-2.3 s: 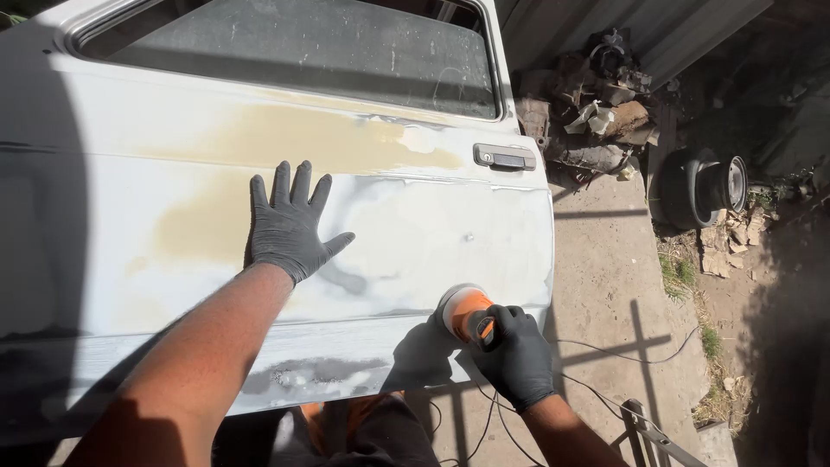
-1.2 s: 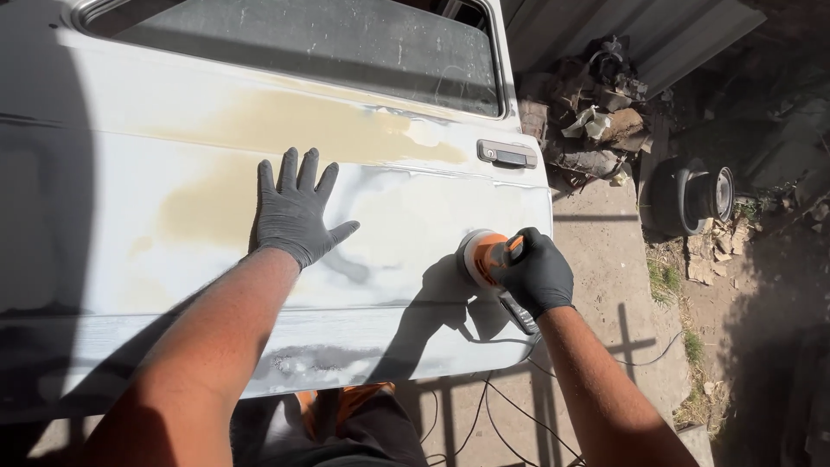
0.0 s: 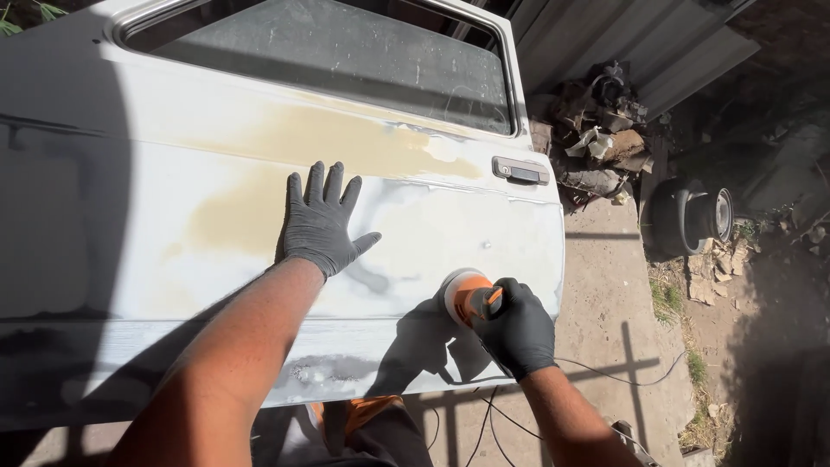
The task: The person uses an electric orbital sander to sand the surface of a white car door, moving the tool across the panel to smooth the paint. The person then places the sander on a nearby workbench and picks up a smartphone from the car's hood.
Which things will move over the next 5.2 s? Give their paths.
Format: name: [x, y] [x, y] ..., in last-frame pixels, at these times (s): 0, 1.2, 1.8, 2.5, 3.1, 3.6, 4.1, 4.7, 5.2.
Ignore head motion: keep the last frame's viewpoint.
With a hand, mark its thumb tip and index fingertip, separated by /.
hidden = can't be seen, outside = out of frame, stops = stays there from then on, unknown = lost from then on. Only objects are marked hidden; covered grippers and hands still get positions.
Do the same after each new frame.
orange electric orbital sander: [473, 300] [441, 323] [470, 285] [429, 318] [467, 285] [485, 273] [478, 286] [435, 333] [442, 329]
right hand: [484, 317]/[497, 297] [445, 357]/[462, 324] [467, 298]/[498, 271] [438, 334]/[454, 313] [467, 299]/[494, 271] [486, 281]/[513, 257] [484, 295]/[506, 279] [424, 377]/[454, 339] [442, 367]/[461, 331]

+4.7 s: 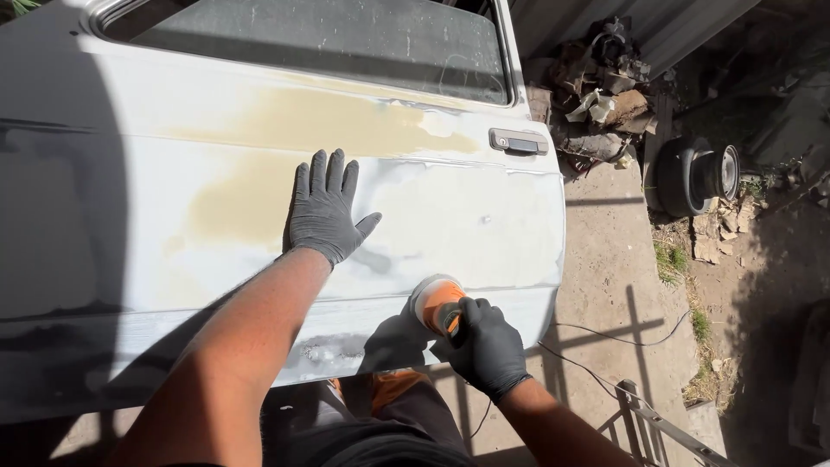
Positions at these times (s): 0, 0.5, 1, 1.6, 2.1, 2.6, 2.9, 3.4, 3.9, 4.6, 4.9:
orange electric orbital sander: [444, 307] [451, 303] [459, 271] [476, 247] [450, 271] [436, 285] [481, 243] [467, 260] [450, 285] [473, 274] [462, 295]
left hand: [377, 215]/[353, 163] [380, 217]/[354, 169] [380, 212]/[354, 163] [380, 214]/[354, 165] [381, 215]/[356, 167] [379, 210]/[357, 158] [380, 215]/[355, 167] [380, 214]/[355, 166] [376, 215]/[355, 164] [378, 229]/[354, 179] [386, 279]/[367, 228]
right hand: [436, 349]/[463, 312] [452, 340]/[469, 304] [463, 292]/[484, 264] [473, 267]/[500, 234] [452, 295]/[473, 264] [436, 327]/[457, 288] [487, 260]/[506, 225] [467, 277]/[490, 251] [458, 309]/[473, 289] [474, 296]/[499, 263] [465, 329]/[481, 292]

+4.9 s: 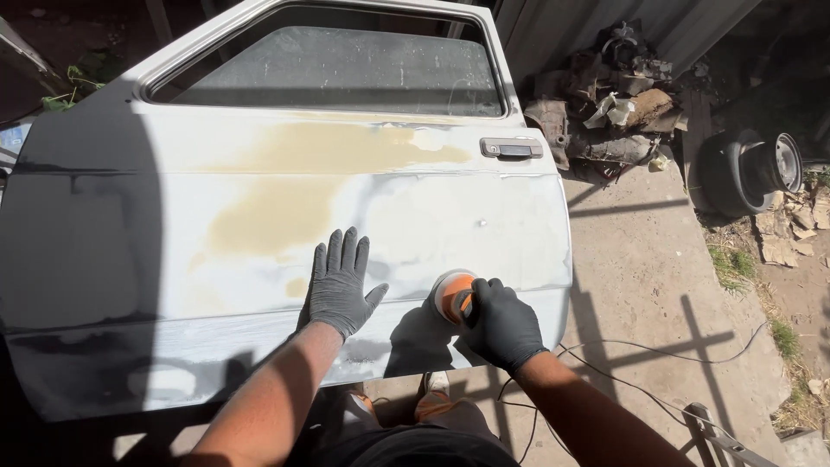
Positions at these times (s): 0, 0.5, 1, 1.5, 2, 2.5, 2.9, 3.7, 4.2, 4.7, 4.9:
orange electric orbital sander: [458, 298] [488, 282] [468, 293] [432, 308] [450, 279] [465, 257] [437, 267] [474, 296] [461, 301] [465, 257] [443, 278]
left hand: [385, 287]/[365, 240] [451, 336]/[440, 285] [382, 255]/[355, 217] [348, 204]/[320, 159] stops
right hand: [462, 331]/[477, 294] [495, 309]/[503, 276] [472, 324]/[468, 295] [440, 341]/[445, 318] [453, 299]/[473, 275] [472, 272]/[491, 248] [441, 287]/[458, 259] [475, 316]/[495, 289] [469, 320]/[481, 300] [463, 273]/[487, 247] [447, 305]/[462, 277]

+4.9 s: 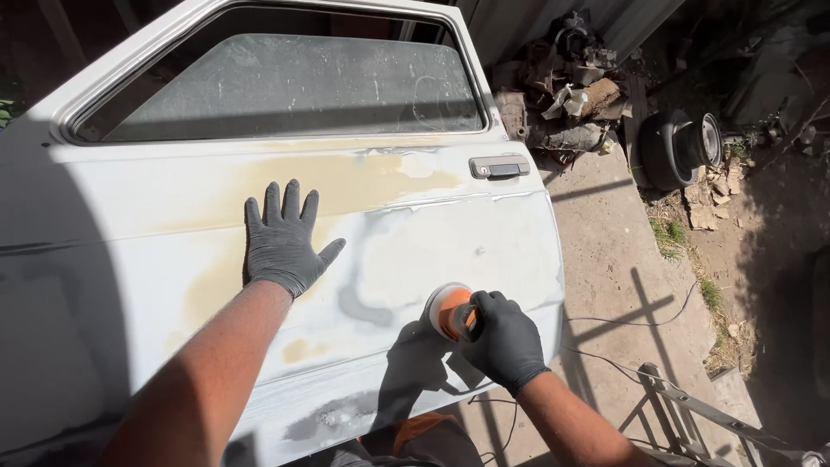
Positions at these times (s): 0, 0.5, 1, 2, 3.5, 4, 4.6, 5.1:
orange electric orbital sander: [455, 314] [479, 307] [482, 320] [499, 317] [534, 269] [541, 263] [514, 318] [510, 318]
left hand: [342, 243]/[313, 198] [343, 244]/[314, 198] [342, 240]/[313, 196] [360, 238]/[326, 196] stops
right hand: [463, 342]/[475, 310] [484, 333]/[497, 295] [488, 354]/[502, 314] [516, 343]/[511, 320] [539, 287]/[550, 243] [544, 279]/[555, 238] [517, 349]/[526, 328] [519, 345]/[522, 327]

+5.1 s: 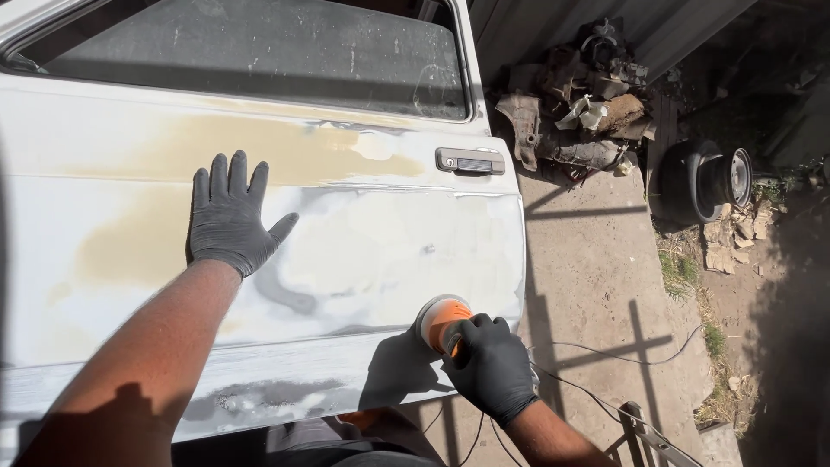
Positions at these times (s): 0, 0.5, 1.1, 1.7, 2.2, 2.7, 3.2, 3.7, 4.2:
orange electric orbital sander: [447, 327] [457, 318] [504, 279] [480, 312] [483, 324] [493, 324] [509, 315] [521, 287] [526, 293]
right hand: [451, 358]/[459, 339] [455, 350]/[473, 319] [504, 288]/[522, 269] [483, 333]/[502, 312] [489, 341]/[504, 323] [496, 351]/[511, 326] [509, 326]/[542, 296] [535, 274]/[571, 269] [540, 276]/[574, 272]

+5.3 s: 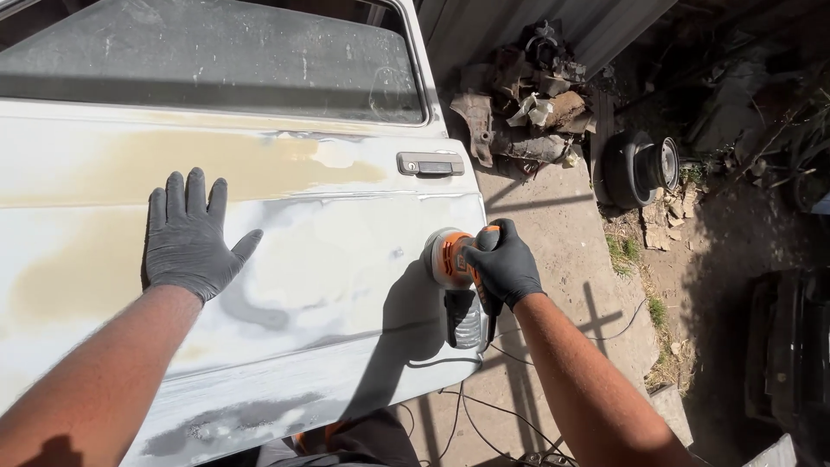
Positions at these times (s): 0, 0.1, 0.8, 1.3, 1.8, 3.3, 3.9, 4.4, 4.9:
orange electric orbital sander: [459, 259] [478, 270] [494, 247] [483, 255] [475, 272] [478, 260] [495, 230] [489, 235] [482, 263]
right hand: [468, 250]/[488, 238] [488, 266]/[507, 253] [498, 244]/[519, 214] [485, 263]/[505, 227] [477, 283]/[498, 250] [481, 262]/[501, 234] [499, 223]/[524, 207] [490, 241]/[514, 200] [485, 277]/[508, 233]

